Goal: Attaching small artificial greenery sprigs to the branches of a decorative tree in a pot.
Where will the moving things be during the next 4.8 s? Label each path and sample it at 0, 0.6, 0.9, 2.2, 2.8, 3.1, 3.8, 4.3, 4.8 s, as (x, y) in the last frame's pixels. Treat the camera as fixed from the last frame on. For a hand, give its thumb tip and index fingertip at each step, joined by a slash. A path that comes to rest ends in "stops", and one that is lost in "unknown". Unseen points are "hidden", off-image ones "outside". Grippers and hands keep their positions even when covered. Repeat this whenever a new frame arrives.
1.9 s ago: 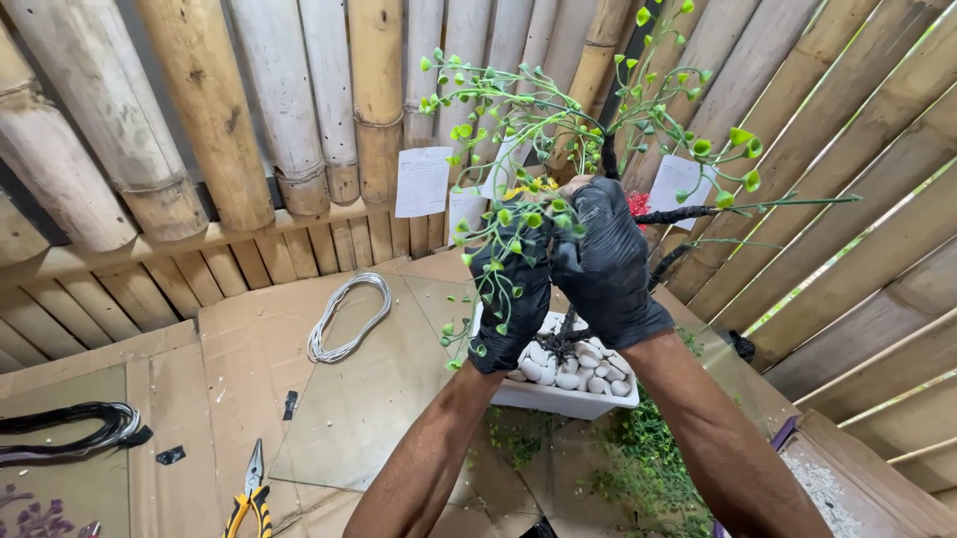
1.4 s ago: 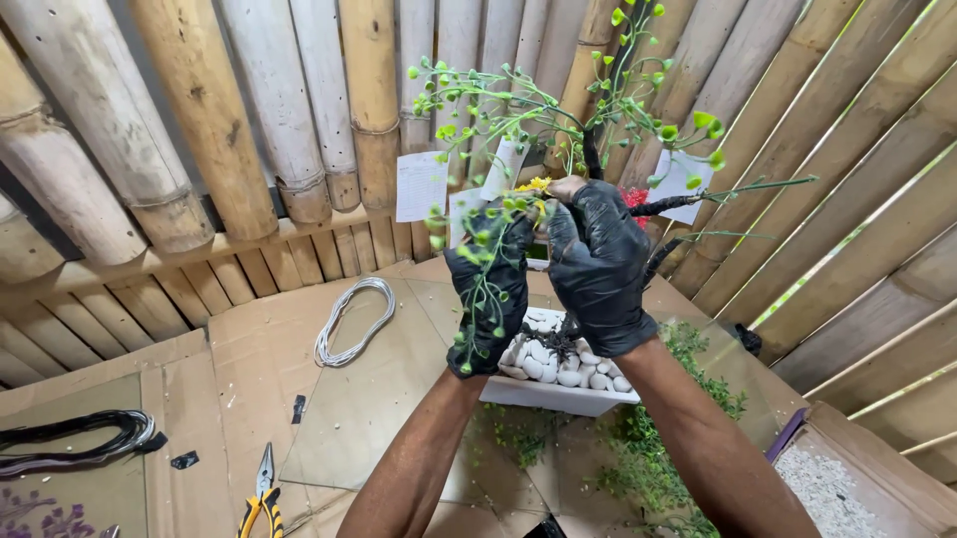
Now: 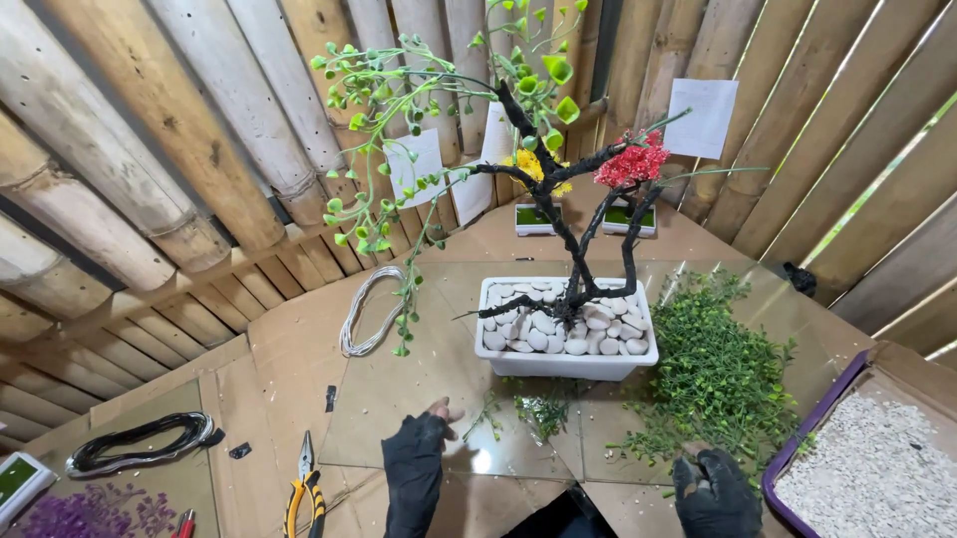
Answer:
left hand: (439, 409)/(445, 399) (464, 443)/(464, 440) (462, 444)/(463, 440) (453, 455)/(460, 449) (433, 463)/(456, 449) (457, 450)/(460, 444) (459, 448)/(461, 442) (417, 473)/(452, 446) (431, 469)/(457, 450)
right hand: (683, 458)/(689, 445) (671, 460)/(674, 449) (670, 467)/(674, 452) (668, 473)/(679, 460) (665, 471)/(674, 456) (666, 470)/(677, 456) (672, 460)/(672, 457) (674, 462)/(678, 460) (678, 466)/(680, 462)

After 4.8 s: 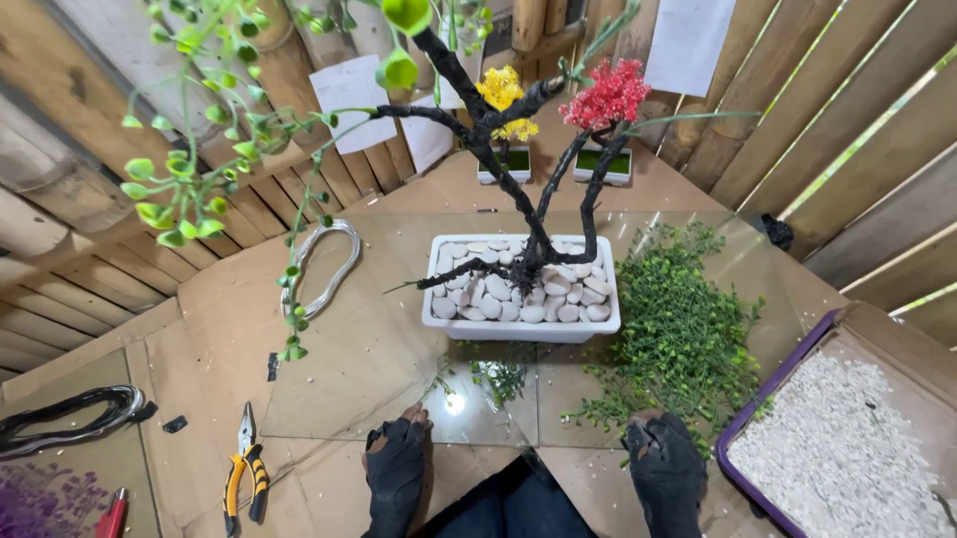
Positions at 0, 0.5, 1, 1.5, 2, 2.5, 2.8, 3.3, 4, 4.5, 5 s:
thin greenery sprig: (438, 383) (438, 383) (438, 383) (438, 383) (438, 383) (438, 383) (438, 383) (438, 383) (442, 369) (444, 362) hidden
left hand: (385, 433)/(414, 411) (390, 435)/(408, 416) (402, 436)/(401, 418) (425, 427)/(417, 413) (535, 392)/(516, 347) (510, 387)/(493, 352) (501, 372)/(481, 347) (509, 379)/(482, 350) (489, 378)/(469, 353) (487, 377)/(473, 353) (497, 381)/(479, 360)

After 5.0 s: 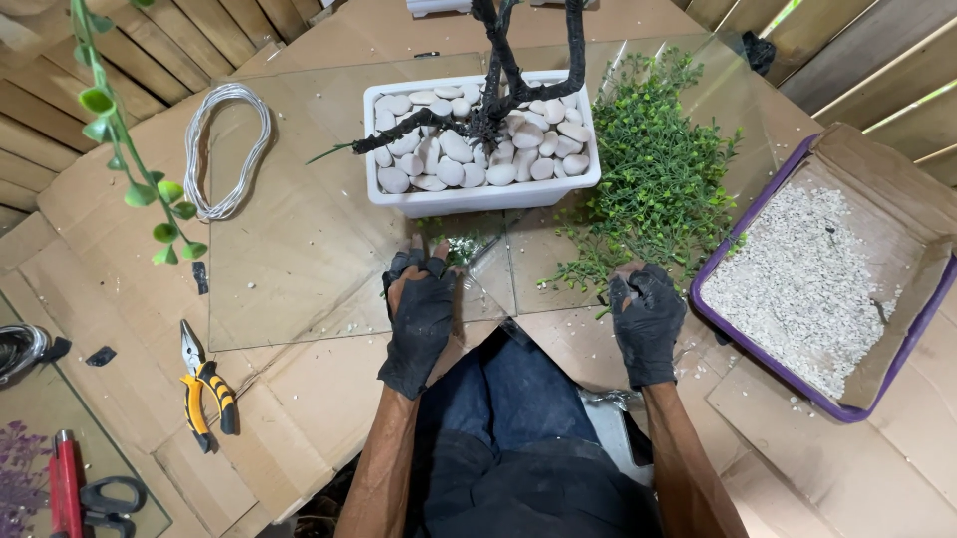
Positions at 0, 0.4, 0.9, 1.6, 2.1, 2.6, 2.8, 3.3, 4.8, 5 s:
small bushy greenery sprig: (462, 250) (496, 255) (501, 258) (515, 248) (525, 244) (579, 234) (569, 246) hidden hidden hidden
coil of silver wire: (227, 152) (227, 152) (227, 152) (227, 152) (227, 152) (227, 152) (227, 152) (224, 151) (197, 165) (197, 165)
left hand: (470, 257)/(445, 238) (480, 271)/(466, 247) (478, 268)/(462, 242) (523, 273)/(500, 246) (527, 250)/(510, 248) (572, 258)/(568, 236) (500, 257)/(506, 244) (272, 193)/(262, 204) (376, 258)/(361, 235) (378, 258)/(361, 234)
right hand: (613, 277)/(627, 284) (616, 276)/(626, 285) (614, 276)/(626, 281) (614, 276)/(626, 284) (600, 285)/(613, 272) (602, 278)/(612, 272) (599, 278)/(612, 266) (595, 281)/(607, 272) (595, 283)/(613, 271) (625, 281)/(640, 261)

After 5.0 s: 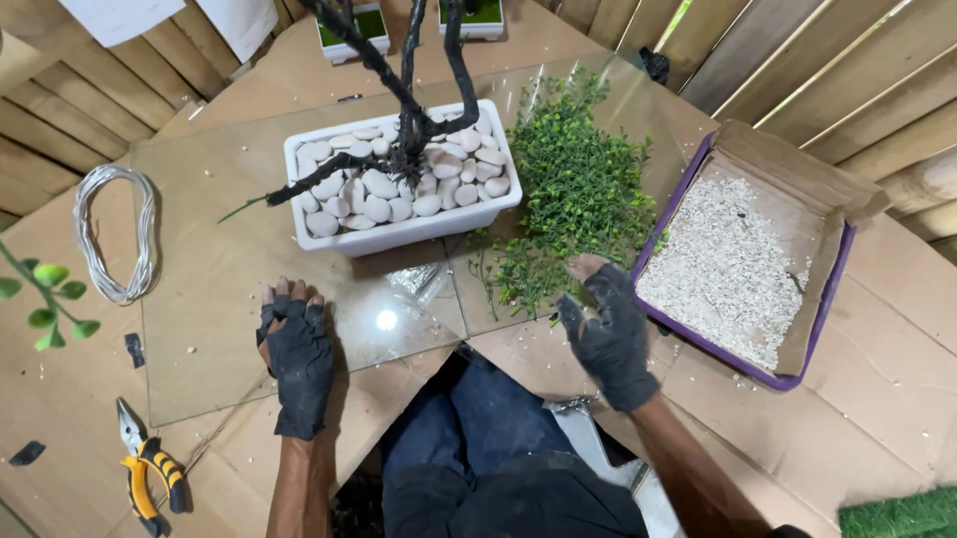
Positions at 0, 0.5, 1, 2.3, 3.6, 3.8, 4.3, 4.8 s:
crumpled black rag: (655, 66) (657, 56) (647, 55) (440, 285) (335, 306) (208, 215) (227, 164) (271, 253)
left hand: (322, 299)/(303, 277) (321, 302)/(315, 286) (316, 307)/(318, 300) (344, 299)/(334, 283) (329, 301)/(315, 289) (227, 223)/(224, 228) (247, 164)/(247, 176) (276, 254)/(274, 248)
right hand: (559, 285)/(568, 264) (666, 70)/(667, 42) (661, 58)/(656, 62) (454, 291)/(462, 269) (354, 333)/(354, 297) (379, 311)/(391, 283) (402, 296)/(393, 284) (396, 298)/(397, 286)

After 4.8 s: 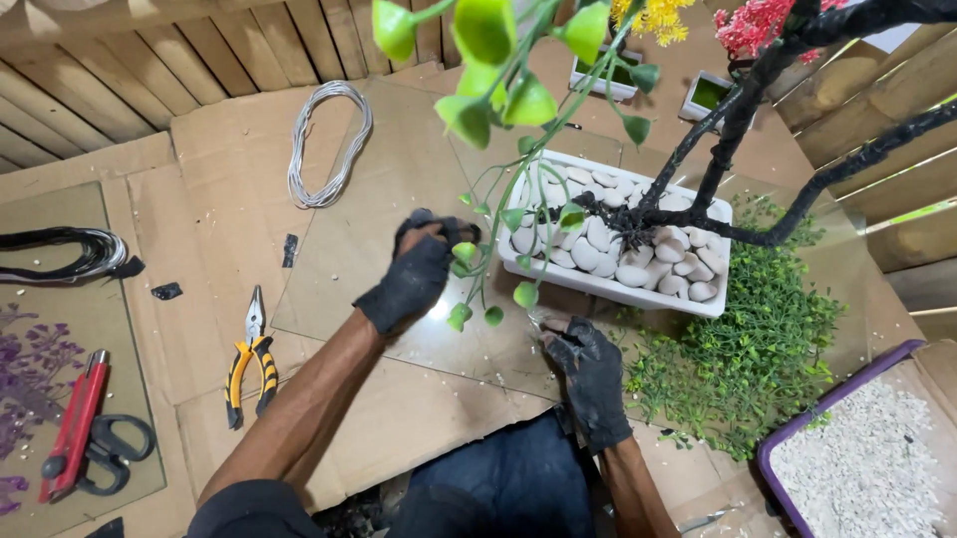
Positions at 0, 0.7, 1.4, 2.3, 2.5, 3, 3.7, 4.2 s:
crumpled black rag: (452, 230) (413, 283) (463, 333) (359, 378) (357, 381) (361, 375) stops
left hand: (460, 236)/(462, 229) (432, 270)/(419, 274) (479, 322)/(466, 324) (366, 376)/(342, 368) (356, 382)/(339, 370) (368, 374)/(347, 365) (377, 369)/(347, 362) (380, 377)/(354, 364)
right hand: (539, 331)/(545, 321) (539, 328)/(544, 320) (544, 328)/(551, 320) (462, 385)/(445, 365) (447, 381)/(432, 352) (489, 344)/(478, 331) (464, 359)/(470, 341) (534, 321)/(532, 290)

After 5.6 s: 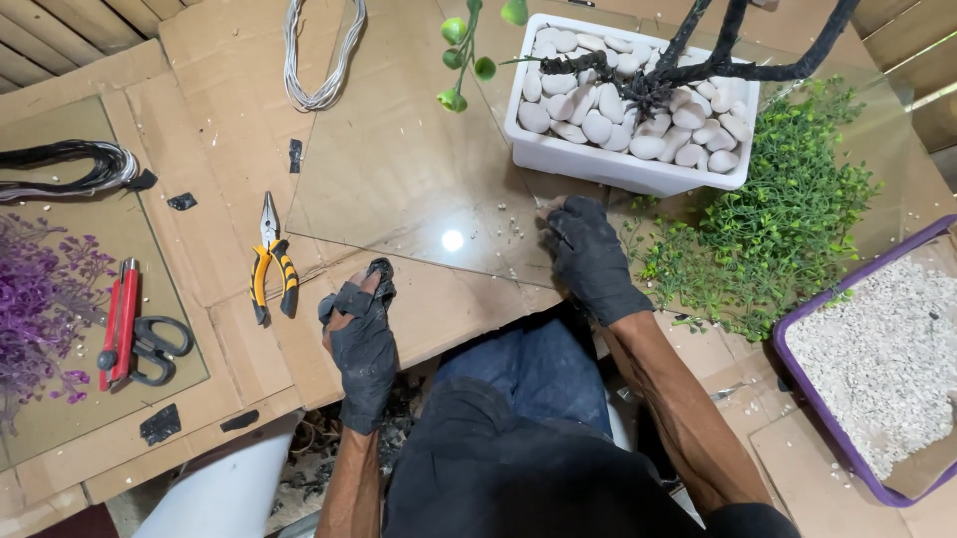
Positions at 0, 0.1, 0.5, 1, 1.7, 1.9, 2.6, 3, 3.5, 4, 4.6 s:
left hand: (362, 299)/(362, 276) (360, 301)/(363, 277) (350, 305)/(360, 277) (337, 309)/(358, 278) (325, 311)/(354, 278) stops
right hand: (534, 232)/(539, 210) (525, 245)/(532, 219) (506, 212)/(506, 195) (468, 236)/(475, 216) (490, 243)/(491, 237) (494, 235)/(495, 235) (514, 217)/(515, 206) (888, 298)/(857, 313) (799, 288)/(796, 290) (501, 237)/(505, 221) (589, 250)/(597, 244)

